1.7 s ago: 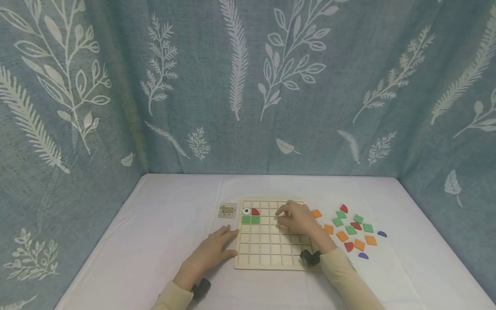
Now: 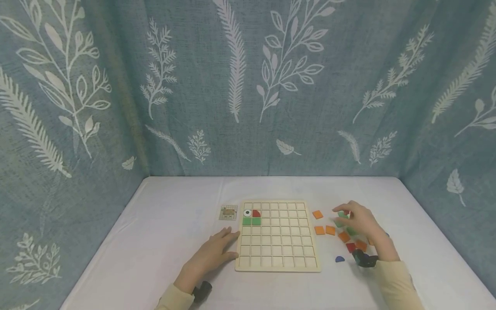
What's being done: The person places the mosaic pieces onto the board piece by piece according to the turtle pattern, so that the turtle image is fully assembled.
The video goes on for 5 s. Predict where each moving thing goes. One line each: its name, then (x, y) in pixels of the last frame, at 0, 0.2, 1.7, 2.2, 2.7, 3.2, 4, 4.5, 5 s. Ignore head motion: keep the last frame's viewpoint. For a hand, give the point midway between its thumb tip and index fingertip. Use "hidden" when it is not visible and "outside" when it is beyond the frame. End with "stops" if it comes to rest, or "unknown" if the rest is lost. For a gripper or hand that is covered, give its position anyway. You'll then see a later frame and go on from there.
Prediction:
green square tile: (339, 223) (339, 223) (333, 220) (320, 217) (305, 218) (289, 219) (270, 223) (262, 226) (256, 229)
right hand: (322, 213) (326, 217) (322, 218) (310, 215) (296, 216) (281, 217) (263, 221) (252, 224) (248, 225)

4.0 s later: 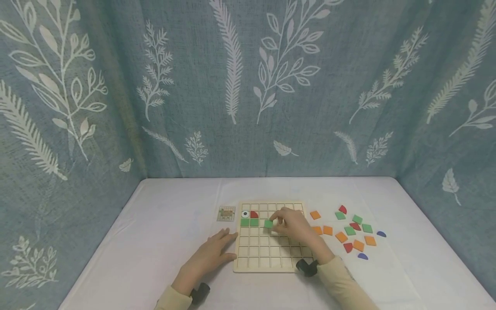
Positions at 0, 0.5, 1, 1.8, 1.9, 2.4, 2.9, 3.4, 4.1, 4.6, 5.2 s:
green square tile: (268, 225) (259, 228) (254, 230) stops
right hand: (260, 223) (250, 226) (246, 227) (245, 229) (245, 229) (251, 227) (262, 223) (277, 216) (301, 211) (314, 208) (326, 207)

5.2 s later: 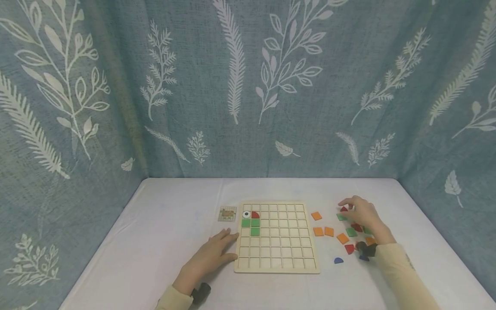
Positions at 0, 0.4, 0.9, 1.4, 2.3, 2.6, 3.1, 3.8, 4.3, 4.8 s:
red quarter-circle tile: (343, 210) (343, 210) (344, 210) (345, 210) (343, 209) (344, 209) (346, 208) (330, 207) (317, 209) (302, 213)
right hand: (327, 208) (331, 208) (332, 210) (332, 211) (330, 209) (330, 209) (332, 208) (318, 206) (304, 208) (290, 212)

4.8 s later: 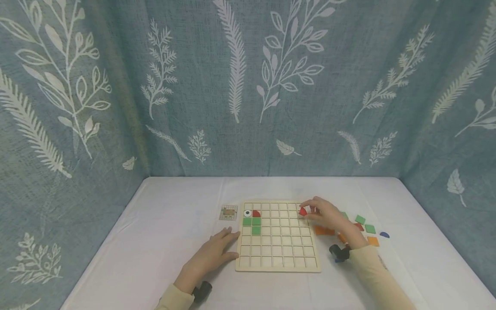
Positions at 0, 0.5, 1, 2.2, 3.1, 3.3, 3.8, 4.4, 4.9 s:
red quarter-circle tile: (303, 212) (290, 216) (279, 220) (260, 232) (260, 235) (260, 233) (261, 234) (261, 234) (258, 238)
right hand: (291, 210) (279, 214) (268, 218) (248, 231) (249, 232) (248, 232) (250, 233) (253, 231) (248, 232)

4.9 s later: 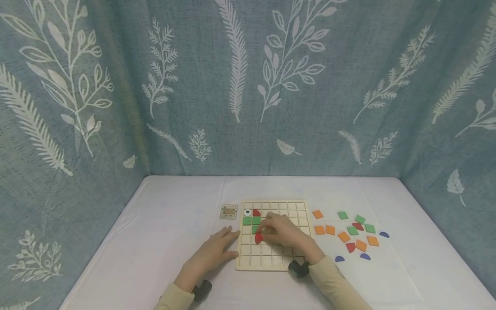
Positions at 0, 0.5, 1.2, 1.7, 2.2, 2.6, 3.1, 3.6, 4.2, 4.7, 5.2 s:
right hand: (249, 232) (245, 233) (246, 236) (250, 235) (262, 234) (271, 230) (286, 229) (300, 231) (317, 237) (334, 242) (338, 246)

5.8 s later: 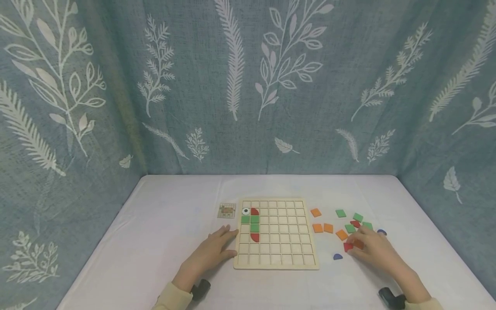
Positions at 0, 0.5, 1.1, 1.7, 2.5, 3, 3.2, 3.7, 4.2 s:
red quarter-circle tile: (348, 246) (347, 248) (332, 238) (314, 232) (287, 226) (277, 222) (274, 220) (268, 219) (268, 221)
right hand: (334, 245) (332, 246) (318, 237) (300, 232) (276, 226) (266, 221) (263, 220) (257, 220) (258, 220)

